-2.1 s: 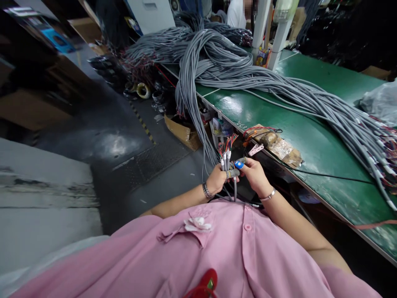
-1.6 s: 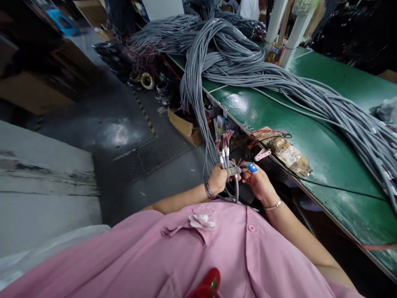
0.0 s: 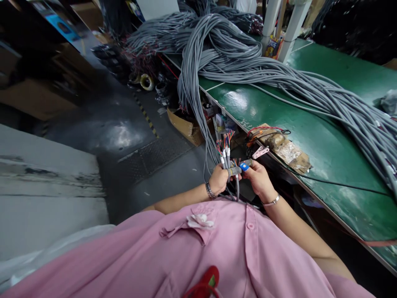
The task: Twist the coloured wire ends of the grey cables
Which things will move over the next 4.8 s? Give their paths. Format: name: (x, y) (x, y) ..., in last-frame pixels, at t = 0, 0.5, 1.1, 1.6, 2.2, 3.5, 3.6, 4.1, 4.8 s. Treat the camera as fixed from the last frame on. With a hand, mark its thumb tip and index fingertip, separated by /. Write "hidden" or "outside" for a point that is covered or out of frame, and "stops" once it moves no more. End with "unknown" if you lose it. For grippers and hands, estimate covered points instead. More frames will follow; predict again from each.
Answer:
bunch of grey cables with coloured wire ends: (226, 159) (223, 159) (227, 159) (230, 159) (229, 160) (235, 151) (236, 150) (238, 149) (233, 153)
single grey cable: (238, 184) (236, 183) (237, 184) (236, 185) (237, 184) (239, 179) (241, 178) (243, 175) (241, 179)
left hand: (241, 167)/(239, 173) (238, 165)/(237, 172) (242, 166)/(238, 172) (244, 170)/(241, 175) (244, 169)/(241, 175) (248, 165)/(246, 169) (250, 164)/(248, 168) (252, 163)/(248, 165) (249, 166)/(246, 171)
right hand: (242, 165)/(243, 167) (244, 171)/(245, 171) (245, 167)/(246, 168) (248, 164)/(247, 166) (246, 168)/(248, 163) (270, 152)/(258, 155) (268, 150)/(259, 153) stops

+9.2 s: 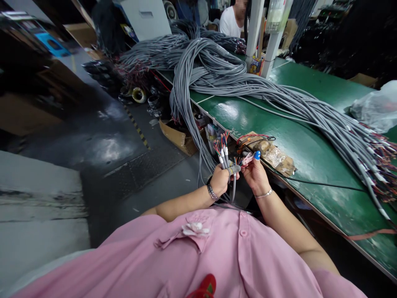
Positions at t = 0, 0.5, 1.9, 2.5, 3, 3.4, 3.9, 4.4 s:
right hand: (257, 153)/(249, 160) (260, 154)/(248, 160) (256, 154)/(248, 159) (261, 155)/(248, 162) (254, 156)/(249, 159) (257, 155)/(250, 161) (258, 154)/(248, 158) (241, 170)/(240, 172)

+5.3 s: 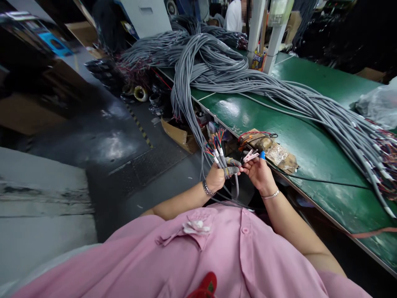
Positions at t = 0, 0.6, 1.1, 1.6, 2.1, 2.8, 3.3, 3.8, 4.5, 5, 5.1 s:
bunch of grey cables with coloured wire ends: (220, 159) (224, 158) (214, 162) (203, 170) (206, 177) (218, 175) (226, 185) (195, 161) (234, 172) (223, 164) (221, 164)
single grey cable: (237, 182) (238, 182) (241, 184) (270, 211) (270, 211) hidden hidden hidden hidden hidden hidden
left hand: (239, 169)/(239, 165) (243, 169)/(243, 165) (233, 171)/(235, 165) (222, 177)/(223, 169) (222, 181)/(223, 176) (233, 190)/(236, 181) (238, 195)/(239, 194) (212, 162)/(220, 168) (247, 183)/(242, 182) (239, 170)/(235, 174) (238, 170)/(233, 173)
right hand: (259, 154)/(249, 157) (262, 151)/(251, 156) (263, 164)/(256, 167) (293, 193)/(285, 190) (348, 226)/(338, 222) (255, 198)/(249, 192) (234, 178)/(234, 177) (250, 181)/(245, 178) (245, 176)/(247, 175) (243, 173)/(245, 176) (243, 173)/(243, 174)

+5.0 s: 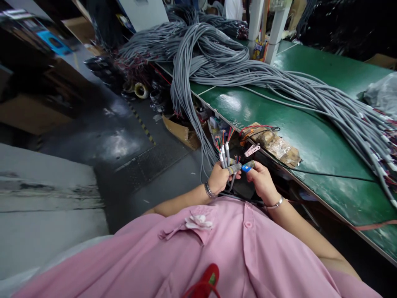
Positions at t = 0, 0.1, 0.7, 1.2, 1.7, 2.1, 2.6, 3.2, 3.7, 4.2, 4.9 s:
bunch of grey cables with coloured wire ends: (225, 158) (223, 158) (227, 161) (226, 162) (226, 162) (225, 158) (226, 149) (230, 152) (227, 155) (223, 152) (230, 146)
right hand: (245, 167)/(247, 170) (244, 166)/(245, 168) (242, 165)/(243, 167) (240, 167)/(239, 166) (243, 168)/(244, 169) (245, 168)/(246, 170) (260, 149)/(250, 154) (260, 146)/(252, 151) (246, 160)/(245, 163) (261, 150)/(253, 156) (257, 146)/(252, 151)

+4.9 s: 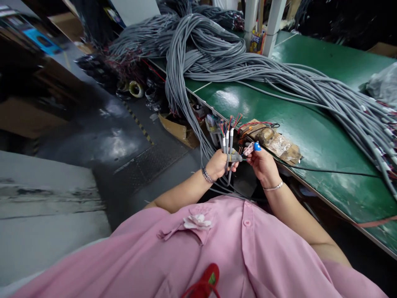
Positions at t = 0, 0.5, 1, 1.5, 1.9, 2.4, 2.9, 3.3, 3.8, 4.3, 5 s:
bunch of grey cables with coloured wire ends: (227, 146) (226, 148) (229, 148) (231, 146) (231, 147) (228, 148) (234, 144) (236, 145) (232, 152) (221, 155) (222, 150)
left hand: (242, 157)/(236, 160) (240, 160)/(235, 163) (240, 160)/(238, 161) (241, 160)/(239, 161) (241, 160)/(239, 161) (239, 162)/(237, 163) (240, 158)/(239, 160) (242, 160)/(240, 162) (241, 167)/(237, 168) (237, 163)/(233, 167) (239, 160)/(235, 163)
right hand: (256, 144)/(250, 150) (260, 143)/(249, 150) (257, 145)/(250, 150) (261, 143)/(249, 148) (260, 140)/(252, 146) (257, 146)/(249, 150) (259, 145)/(249, 150) (259, 143)/(252, 149) (264, 145)/(252, 150) (249, 164)/(242, 163) (259, 146)/(248, 152)

